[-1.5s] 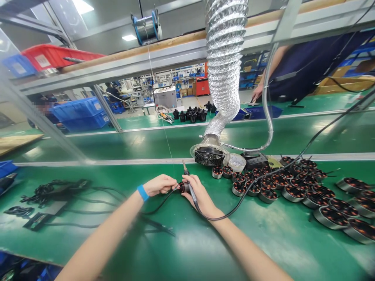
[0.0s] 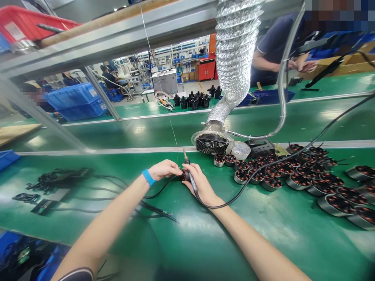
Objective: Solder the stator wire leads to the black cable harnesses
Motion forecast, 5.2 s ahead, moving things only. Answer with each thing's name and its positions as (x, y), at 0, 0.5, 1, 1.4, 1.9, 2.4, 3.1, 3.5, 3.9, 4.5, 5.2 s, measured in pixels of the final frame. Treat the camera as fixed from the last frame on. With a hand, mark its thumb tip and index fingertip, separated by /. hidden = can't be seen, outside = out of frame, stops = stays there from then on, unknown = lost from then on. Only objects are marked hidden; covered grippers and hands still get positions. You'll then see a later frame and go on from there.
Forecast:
soldering iron: (191, 177) (190, 178) (193, 177) (191, 177) (195, 180) (190, 163) (189, 179) (187, 180) stops
black cable harness: (150, 197) (151, 199) (152, 194) (133, 190) (129, 189) (130, 190) (133, 191) (151, 197) stops
left hand: (185, 174)/(176, 174) (186, 171)/(181, 177) (178, 173)/(178, 177) (177, 172)/(177, 175) (179, 171)/(178, 175) (180, 172)/(179, 174) (178, 174)/(175, 178) (176, 174)/(174, 176) (176, 175)/(175, 177) stops

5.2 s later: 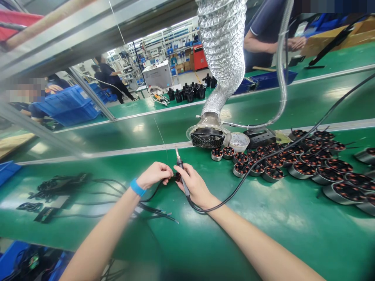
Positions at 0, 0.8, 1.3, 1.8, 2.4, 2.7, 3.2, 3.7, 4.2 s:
soldering iron: (183, 177) (184, 176) (185, 175) (186, 175) (203, 177) (217, 182) (212, 186) stops
black cable harness: (146, 200) (148, 200) (148, 198) (150, 195) (130, 190) stops
left hand: (171, 176)/(172, 177) (173, 176)/(173, 177) (174, 174)/(174, 176) (176, 172)/(174, 175) (177, 174)/(175, 176) stops
right hand: (181, 180)/(174, 167) (182, 180)/(175, 165) (181, 179)/(177, 165) (182, 179)/(177, 164) (192, 168)/(189, 163) (202, 174)/(195, 178) (198, 178)/(192, 182) (195, 179)/(190, 184) (198, 175)/(192, 177)

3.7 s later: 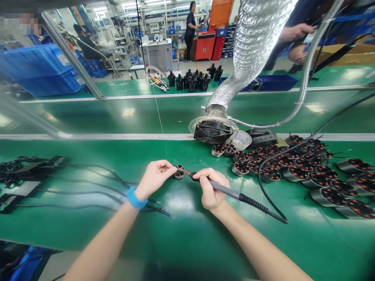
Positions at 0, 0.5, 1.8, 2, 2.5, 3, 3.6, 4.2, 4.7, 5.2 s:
soldering iron: (217, 186) (218, 183) (193, 166) (194, 166) (195, 167) (194, 166) (187, 171) (185, 171) (185, 173) (189, 172)
copper-wound motor stator: (179, 173) (179, 172) (184, 165) (185, 165) (184, 165) (184, 165) (178, 168) (178, 168) (178, 168) (182, 167)
black cable harness: (124, 183) (124, 182) (145, 187) (145, 189) (144, 190) (144, 190) (139, 192) (139, 197) (144, 190) (109, 181)
left hand: (179, 169)/(175, 172) (179, 169)/(176, 172) (179, 155)/(177, 156) (190, 165)/(186, 165) (183, 168)/(177, 166) (185, 170)/(176, 165) (179, 169)/(174, 172) (178, 178)/(176, 169) (168, 169)/(168, 171) (171, 168)/(170, 167)
right hand: (202, 175)/(194, 180) (205, 171)/(197, 173) (187, 173)/(187, 154) (187, 173)/(188, 155) (186, 174)/(187, 155) (186, 173)/(187, 154) (185, 174)/(179, 161) stops

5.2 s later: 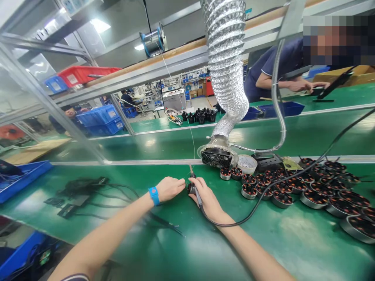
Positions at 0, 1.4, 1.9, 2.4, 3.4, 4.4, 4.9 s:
soldering iron: (196, 191) hidden (196, 193) (239, 213) hidden (197, 194) (201, 191)
copper-wound motor stator: (192, 188) (179, 167) stops
copper-wound motor stator: hidden hidden hidden hidden (196, 190) (185, 195) (191, 193)
black cable harness: (135, 195) (157, 190) (129, 196) (139, 195) stops
left hand: (182, 188)/(181, 188) (177, 165)/(174, 167) (175, 162)/(172, 167) (204, 187)/(205, 202) (196, 195)/(198, 193) (179, 191)/(180, 196) (195, 185)/(189, 190)

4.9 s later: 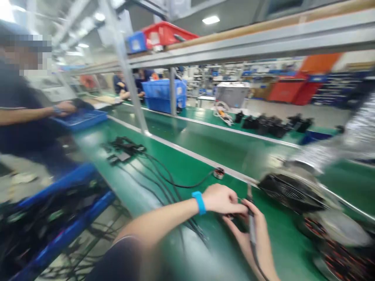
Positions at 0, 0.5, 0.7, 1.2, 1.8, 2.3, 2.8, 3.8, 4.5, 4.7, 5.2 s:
soldering iron: (252, 222) (250, 214) (247, 220) (249, 220) (246, 217) (255, 217) (248, 219) (244, 217) (236, 222) (248, 229) (267, 244)
copper-wound motor stator: (236, 216) (225, 212) (231, 212) (227, 212) (225, 207) (229, 212) (228, 210) stops
black cable harness: hidden hidden hidden (166, 185) (173, 185) (177, 189) (177, 188) (177, 186) stops
left hand: (246, 210)/(233, 210) (232, 206)/(229, 207) (239, 216)/(229, 214) (226, 206)/(223, 207) (224, 202)/(225, 203) (227, 204)/(226, 204) (221, 208)/(220, 206) (227, 207)/(221, 209) (225, 205)/(219, 209) (224, 202)/(218, 205) (221, 201)/(216, 203)
right hand: (225, 213)/(242, 200) (223, 211)/(237, 199) (224, 213)/(239, 201) (226, 216)/(242, 202) (225, 212)/(241, 199) (234, 205)/(244, 195) (232, 212)/(240, 200) (227, 205)/(237, 195) (231, 212)/(229, 199) (240, 212)/(238, 201) (249, 223)/(241, 221)

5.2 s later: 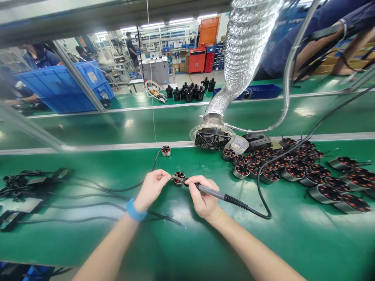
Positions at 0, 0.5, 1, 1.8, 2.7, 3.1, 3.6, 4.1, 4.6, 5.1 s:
soldering iron: (206, 190) (213, 186) (213, 186) (182, 181) (185, 182) (207, 182) (210, 189) (215, 185) (206, 184) (186, 180)
right hand: (191, 182)/(187, 185) (195, 179)/(190, 179) (197, 178)/(191, 179) (172, 183)/(175, 164) (179, 178)/(175, 167) (194, 175)/(189, 172) (194, 182)/(189, 185) (197, 178)/(192, 179) (194, 178)/(189, 175) (178, 178)/(175, 166)

